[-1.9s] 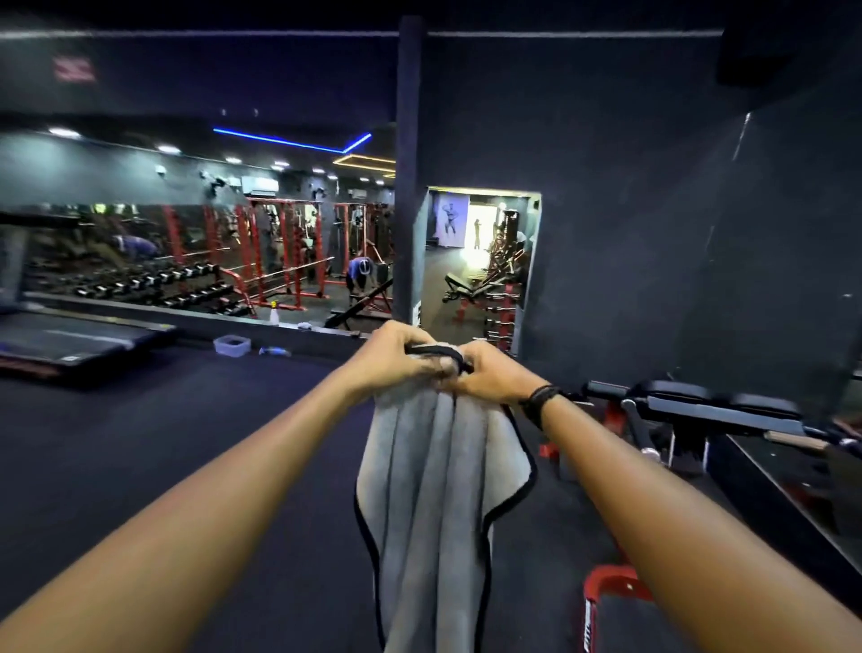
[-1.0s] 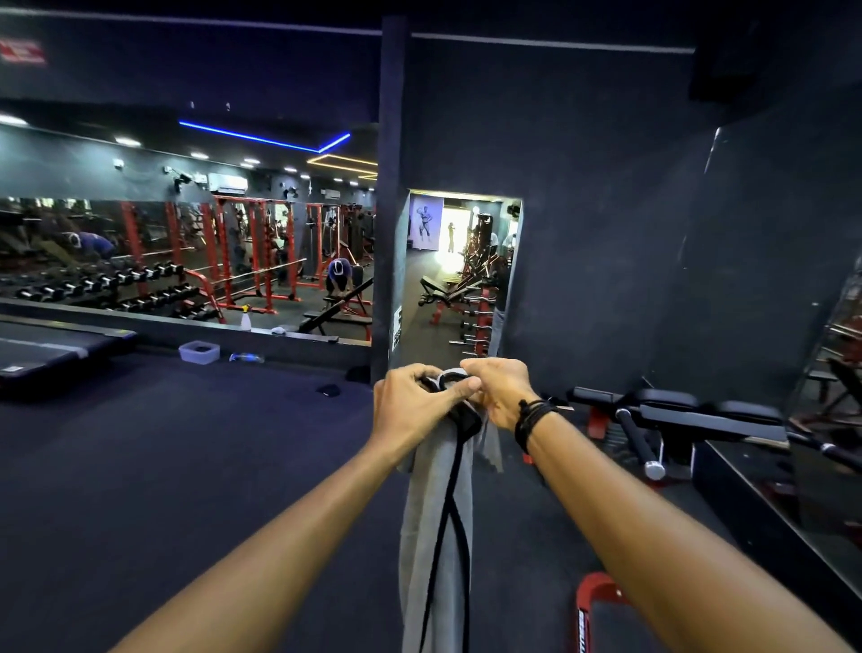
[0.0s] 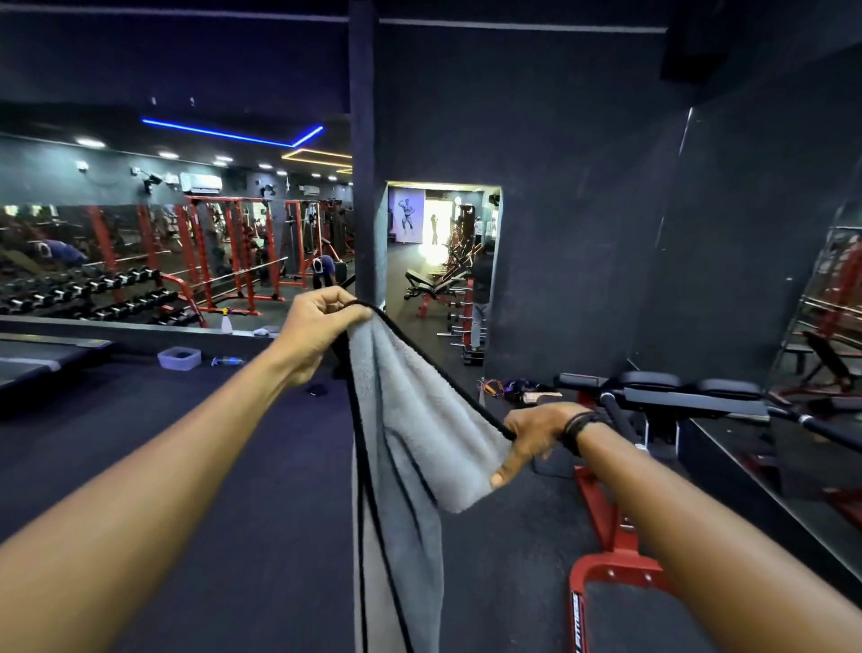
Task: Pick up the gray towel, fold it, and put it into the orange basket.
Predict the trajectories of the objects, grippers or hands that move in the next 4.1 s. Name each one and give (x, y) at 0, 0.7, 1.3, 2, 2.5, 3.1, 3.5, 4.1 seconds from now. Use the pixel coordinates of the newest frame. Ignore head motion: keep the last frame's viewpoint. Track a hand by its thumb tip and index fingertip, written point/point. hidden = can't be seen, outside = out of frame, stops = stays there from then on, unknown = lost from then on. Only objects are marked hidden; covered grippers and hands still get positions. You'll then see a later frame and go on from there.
gray towel with black trim: (407, 464) (414, 478) (431, 438) (451, 486) (436, 528) (426, 534) (450, 493) (458, 496)
left hand: (371, 315)/(361, 318) (313, 331)/(312, 320) (396, 383)/(390, 376) (379, 443)/(364, 445) (387, 433)/(380, 438) (356, 417)/(350, 425) (394, 389)/(392, 386) (373, 348)/(378, 353)
right hand: (491, 484)/(514, 457) (506, 351)/(516, 327) (501, 384)/(498, 379) (512, 437)/(511, 431) (506, 434)/(513, 437) (516, 429)/(508, 432) (523, 372)/(511, 373) (543, 363)/(536, 360)

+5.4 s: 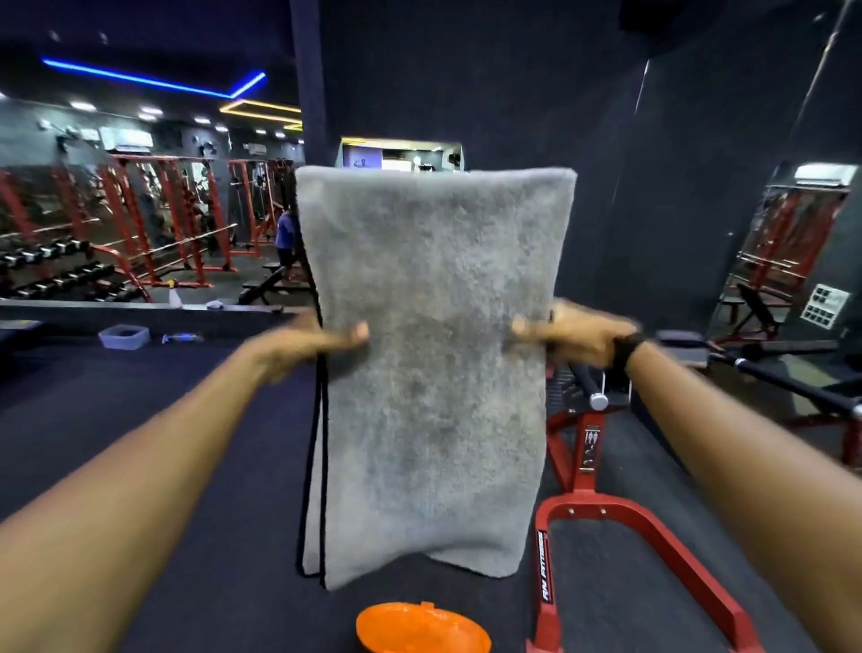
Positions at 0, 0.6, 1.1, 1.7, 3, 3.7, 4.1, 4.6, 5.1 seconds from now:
gray towel with black trim: (431, 370) (436, 438) (428, 442) (446, 443) (420, 423) (451, 399) (511, 481) (527, 586) outside
left hand: (374, 340)/(366, 324) (358, 400)/(326, 342) (352, 407)/(348, 354) (354, 391)/(345, 384) (339, 429)/(345, 370) (351, 359)/(341, 371) (382, 445)/(367, 440) (357, 578)/(346, 567) (325, 645)/(319, 642)
right hand: (507, 335)/(497, 321) (505, 376)/(506, 350) (510, 392)/(508, 357) (518, 377)/(528, 362) (509, 426)/(503, 394) (514, 365)/(511, 359) (490, 436)/(496, 422) (515, 559)/(538, 544) outside

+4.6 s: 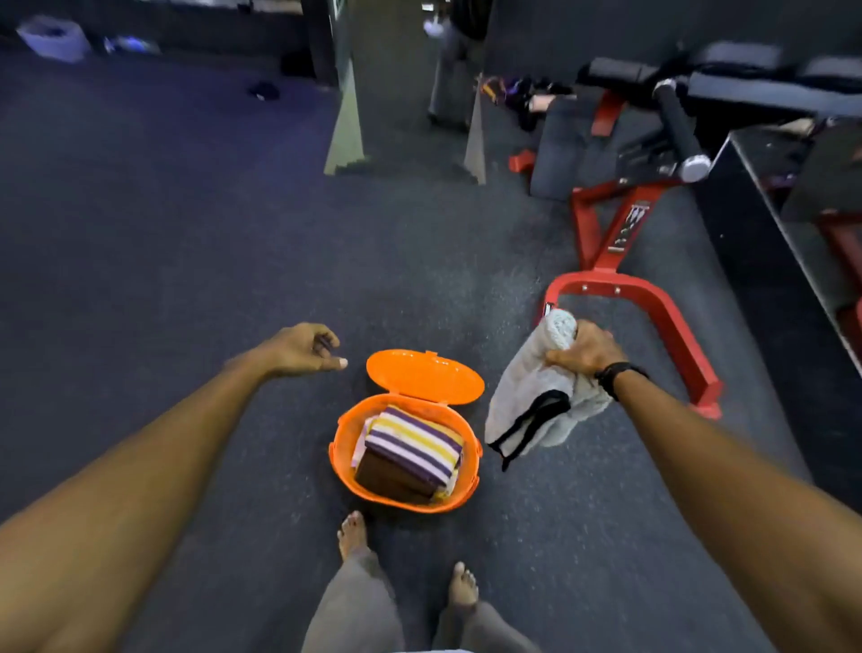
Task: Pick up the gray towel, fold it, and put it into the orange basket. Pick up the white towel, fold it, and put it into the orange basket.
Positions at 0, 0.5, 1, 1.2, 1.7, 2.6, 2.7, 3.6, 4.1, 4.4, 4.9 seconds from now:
gray towel with black trim: (541, 390) (426, 453) (397, 476) (397, 488) (399, 490) (399, 426) (399, 426) hidden hidden hidden hidden
left hand: (345, 365)/(334, 351) (326, 400)/(322, 396) (373, 461)/(377, 435) (372, 493)/(387, 446) (373, 491)/(390, 447) (435, 167)/(411, 128) (444, 115)/(415, 69) outside unknown
right hand: (532, 359)/(560, 343) (442, 445)/(456, 426) (418, 471)/(426, 444) (407, 491)/(415, 451) (411, 498)/(419, 452) (535, 165)/(561, 127) (565, 109)/(593, 68) outside unknown

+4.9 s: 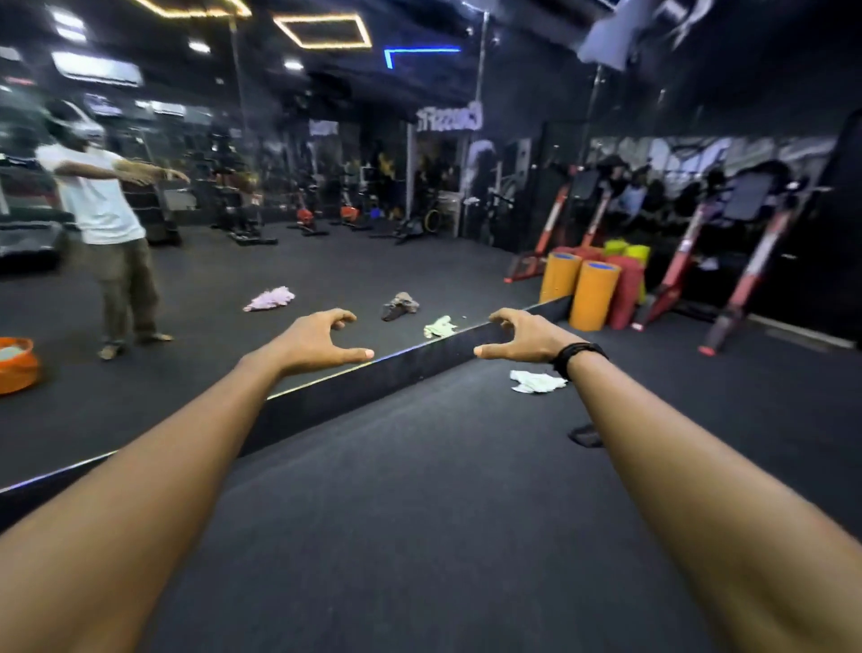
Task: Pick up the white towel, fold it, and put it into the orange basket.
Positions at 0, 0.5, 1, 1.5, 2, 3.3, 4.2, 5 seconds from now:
pale greenish-white towel: (537, 382) (537, 382) (537, 382) (537, 382) (537, 382) (537, 382) (533, 380) (532, 354)
left hand: (372, 357)/(356, 322) (499, 323)/(487, 298) (507, 262)/(500, 248) (535, 270)/(529, 260) (557, 248)/(549, 240) (539, 276)/(534, 277) (523, 359)/(519, 362) (525, 333)/(523, 335)
right hand: (474, 351)/(490, 320) (589, 332)/(605, 310) (575, 274)/(590, 262) (587, 274)/(601, 266) (599, 252)/(607, 247) (562, 280)/(567, 282) (535, 374)/(536, 375) (542, 338)/(538, 338)

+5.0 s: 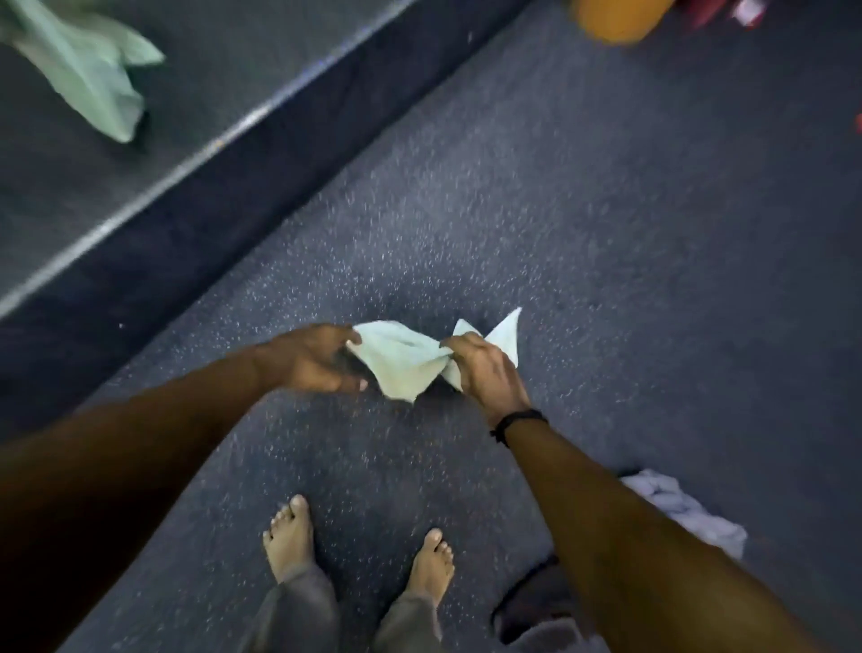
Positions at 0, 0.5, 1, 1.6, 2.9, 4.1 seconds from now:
pale greenish-white towel: (420, 358) (667, 162) hidden hidden hidden hidden

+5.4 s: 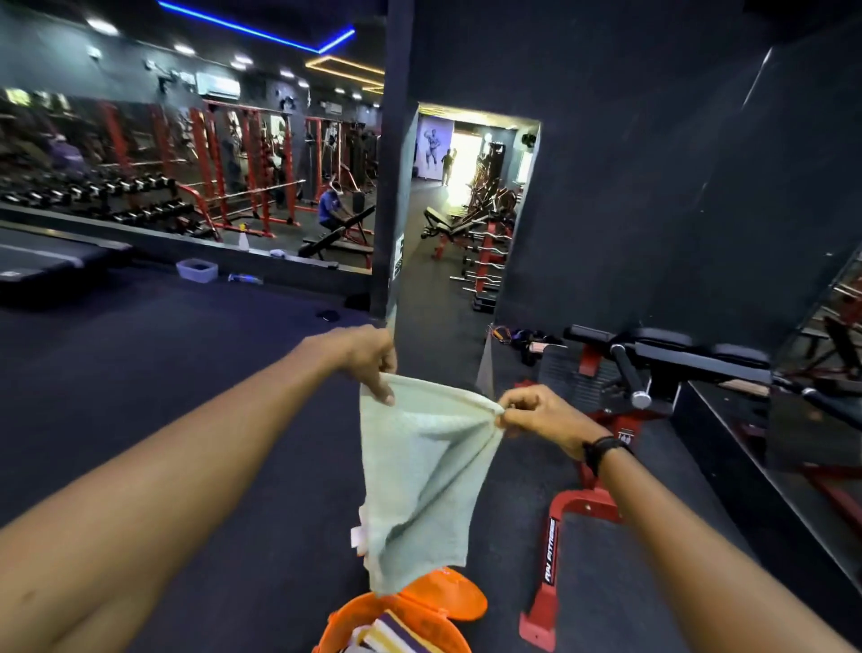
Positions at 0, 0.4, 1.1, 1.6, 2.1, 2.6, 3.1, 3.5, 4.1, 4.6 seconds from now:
pale greenish-white towel: (420, 478) (441, 472) (472, 454) (466, 473) (449, 496) (477, 472) (465, 470) (492, 472) (486, 485) (487, 417)
left hand: (396, 402)/(375, 384) (484, 370)/(468, 363) (427, 427)/(404, 422) (481, 384)/(462, 406) (494, 404)/(478, 397) (462, 398)/(458, 396) (421, 388)/(426, 385) (447, 413)/(447, 408) (448, 418)/(442, 400) (475, 366)/(463, 369)
right hand: (493, 424)/(494, 427) (457, 378)/(455, 377) (573, 331)/(572, 333) (496, 379)/(506, 370) (492, 401)/(490, 407) (514, 400)/(537, 420) (519, 407)/(528, 411) (523, 399)/(520, 397) (538, 421)/(548, 404) (549, 394)/(544, 396)

